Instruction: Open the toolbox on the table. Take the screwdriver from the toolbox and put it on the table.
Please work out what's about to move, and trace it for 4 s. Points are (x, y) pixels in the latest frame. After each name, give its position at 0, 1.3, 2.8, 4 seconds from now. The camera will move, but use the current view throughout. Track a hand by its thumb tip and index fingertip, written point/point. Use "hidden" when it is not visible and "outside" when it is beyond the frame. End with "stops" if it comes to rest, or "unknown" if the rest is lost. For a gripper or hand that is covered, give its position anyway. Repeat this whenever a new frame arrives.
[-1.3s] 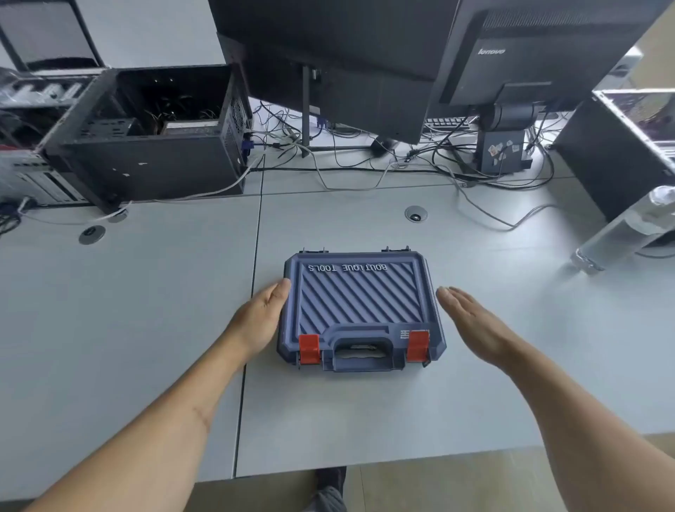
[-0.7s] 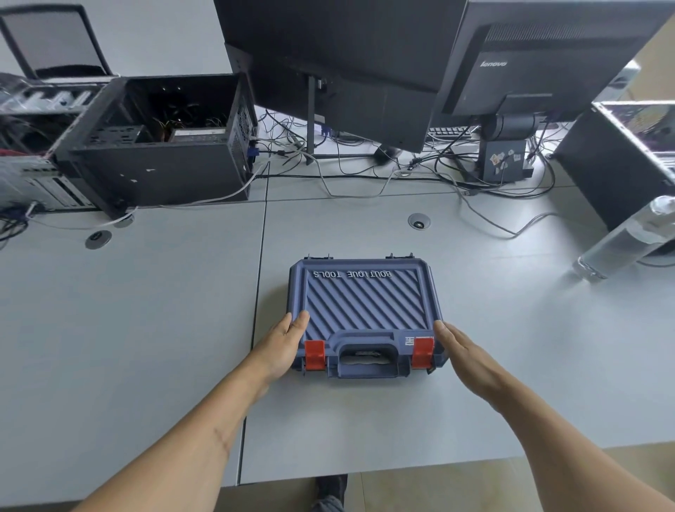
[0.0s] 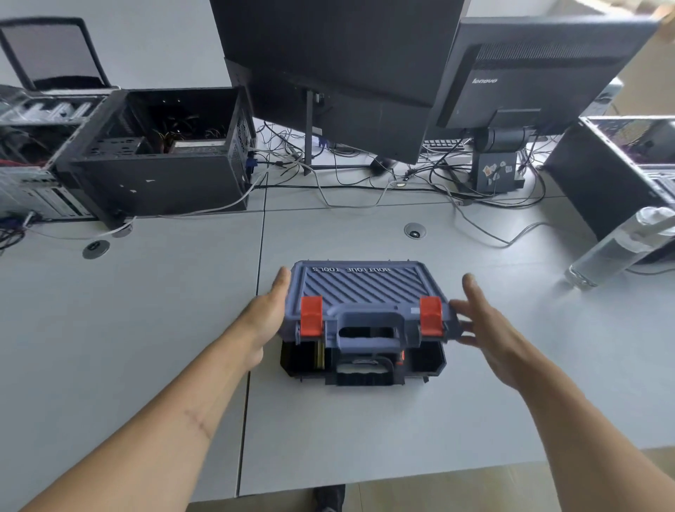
blue toolbox lid: (369, 299) (356, 218) (355, 234) (355, 234)
yellow-handled screwdriver: hidden (319, 339) (321, 342) (465, 351)
black and orange screwdriver: hidden (394, 337) (392, 337) (496, 350)
left hand: (288, 263)/(301, 289) (292, 160)/(296, 184) (317, 338)/(313, 345) (467, 345)/(466, 350)
right hand: (463, 275)/(435, 321) (430, 208)/(404, 226) (392, 343)/(398, 353) (498, 359)/(504, 370)

